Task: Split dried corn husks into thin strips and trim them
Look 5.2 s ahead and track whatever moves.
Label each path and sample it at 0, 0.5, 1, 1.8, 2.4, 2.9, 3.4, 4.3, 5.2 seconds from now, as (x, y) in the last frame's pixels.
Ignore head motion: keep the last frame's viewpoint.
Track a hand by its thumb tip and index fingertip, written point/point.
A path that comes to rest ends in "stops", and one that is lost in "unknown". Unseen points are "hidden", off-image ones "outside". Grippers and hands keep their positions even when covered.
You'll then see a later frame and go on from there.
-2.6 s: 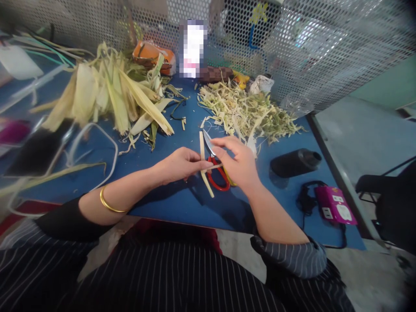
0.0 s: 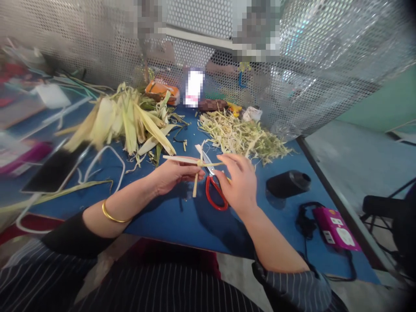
thin crossed corn husk strips: (198, 164) (198, 165) (198, 169) (198, 171) (196, 167) (197, 166) (206, 186) (204, 177) (199, 170)
left hand: (203, 169)/(203, 168) (202, 169)/(204, 167) (201, 172)/(203, 168) (202, 169)/(203, 167) (200, 160)/(201, 167) (203, 169)/(200, 171) (212, 188)/(209, 194) (208, 176)/(205, 182) (204, 171)/(200, 177)
right hand: (218, 171)/(214, 165) (195, 193)/(195, 190) (190, 198)/(190, 193) (186, 199)/(184, 194) (207, 177)/(204, 168) (207, 179)/(207, 177) (206, 174)/(209, 183) (208, 171)/(207, 174) (207, 176)/(209, 183)

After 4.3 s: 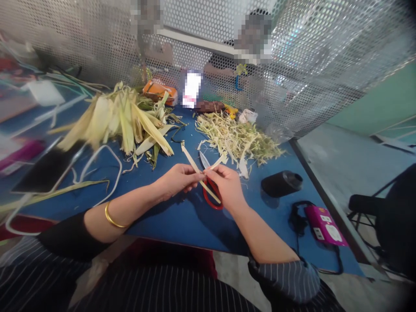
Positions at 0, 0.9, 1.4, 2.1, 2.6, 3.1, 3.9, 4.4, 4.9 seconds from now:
thin crossed corn husk strips: (202, 177) (197, 170) (195, 160) (192, 159) (198, 154) (195, 159) (202, 189) (198, 194) (195, 167)
left hand: (206, 176)/(203, 182) (202, 171)/(198, 177) (198, 163)/(200, 161) (198, 162)/(197, 158) (191, 154)/(195, 151) (197, 158)/(199, 160) (207, 187)/(203, 197) (204, 193)/(201, 200) (198, 162)/(199, 171)
right hand: (206, 171)/(205, 174) (205, 176)/(207, 183) (217, 171)/(214, 164) (194, 181)/(196, 192) (211, 170)/(210, 175) (205, 176)/(206, 179) (200, 179)/(199, 177) (210, 170)/(213, 175) (227, 159)/(217, 159)

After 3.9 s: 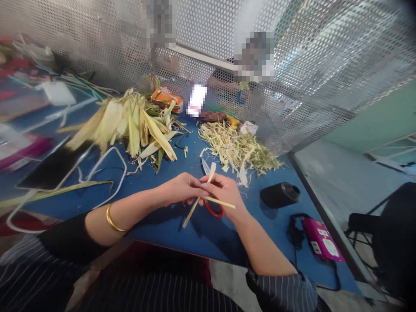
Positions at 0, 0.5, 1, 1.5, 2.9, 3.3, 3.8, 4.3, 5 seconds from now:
thin crossed corn husk strips: (205, 195) (200, 199) (198, 173) (204, 182) (206, 180) (206, 179) (209, 178) (211, 177) (203, 181)
left hand: (210, 193)/(205, 202) (206, 199)/(203, 206) (201, 168)/(202, 177) (208, 184)/(208, 187) (200, 162)/(197, 169) (200, 169)/(196, 173) (195, 161)/(190, 166) (192, 160)/(188, 146) (209, 179)/(208, 182)
right hand: (203, 185)/(202, 183) (213, 177)/(216, 182) (229, 167)/(219, 167) (215, 173)/(212, 175) (210, 175)/(213, 184) (209, 176)/(211, 185) (213, 174)/(215, 183) (217, 172)/(218, 182) (216, 172)/(215, 178)

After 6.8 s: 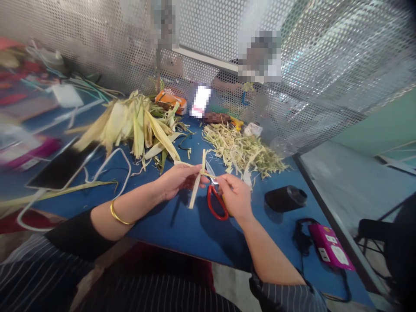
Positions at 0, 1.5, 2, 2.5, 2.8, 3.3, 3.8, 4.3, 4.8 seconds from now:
thin crossed corn husk strips: (200, 172) (211, 173) (219, 171) (208, 183) (207, 184) (208, 186) (204, 198) (203, 182) (203, 175)
left hand: (204, 167)/(207, 174) (202, 166)/(203, 167) (196, 159)/(195, 165) (212, 179)/(211, 180) (212, 181)/(211, 183) (213, 181)/(212, 189) (213, 193)/(200, 204) (205, 175)/(204, 183) (207, 178)/(210, 176)
right hand: (218, 178)/(216, 186) (226, 172)/(220, 175) (236, 170)/(229, 172) (223, 175)/(216, 179) (223, 174)/(219, 176) (234, 169)/(227, 170) (199, 173)/(200, 177) (211, 181)/(207, 179) (212, 182)/(207, 181)

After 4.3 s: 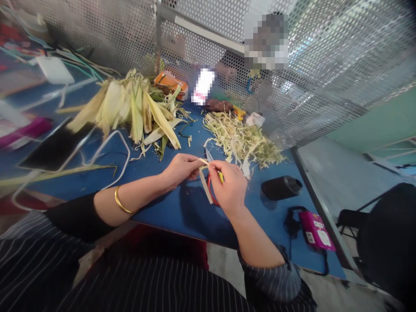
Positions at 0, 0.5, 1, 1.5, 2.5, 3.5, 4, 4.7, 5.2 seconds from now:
thin crossed corn husk strips: (204, 169) (204, 163) (205, 162) (204, 161) (208, 162) (209, 168) (209, 162) (205, 158) (206, 158)
left hand: (206, 162)/(205, 170) (209, 166)/(211, 164) (207, 164)/(212, 162) (209, 165)/(210, 163) (211, 167)/(209, 163) (214, 174)/(214, 175) (212, 165)/(210, 167) (207, 157)/(206, 160) (209, 160)/(206, 161)
right hand: (213, 169)/(209, 167) (213, 169)/(209, 169) (211, 169)/(207, 170) (201, 176)/(196, 176) (211, 162)/(210, 170) (217, 163)/(213, 163) (218, 161)/(218, 156) (204, 171)/(200, 172) (217, 163)/(213, 161)

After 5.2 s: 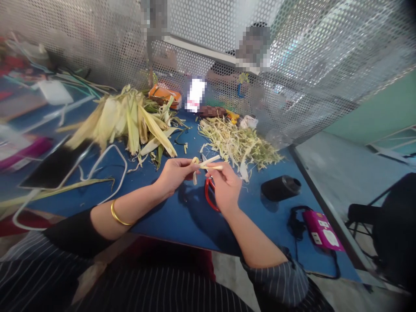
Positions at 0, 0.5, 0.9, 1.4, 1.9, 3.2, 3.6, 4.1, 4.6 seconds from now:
thin crossed corn husk strips: (201, 165) (202, 169) (202, 172) (206, 183) (205, 187) (195, 161) stops
left hand: (203, 166)/(202, 167) (204, 169)/(198, 168) (204, 172)/(200, 173) (206, 184)/(207, 188) (216, 188)/(207, 194) (204, 165)/(202, 171) (202, 165)/(197, 172) (204, 166)/(199, 174) (203, 160)/(201, 163)
right hand: (212, 168)/(208, 167) (208, 170)/(207, 173) (207, 171)/(208, 173) (209, 170)/(211, 174) (207, 168)/(209, 172) (219, 167)/(219, 157) (192, 181)/(188, 176) (195, 180)/(190, 173) (194, 180)/(193, 178)

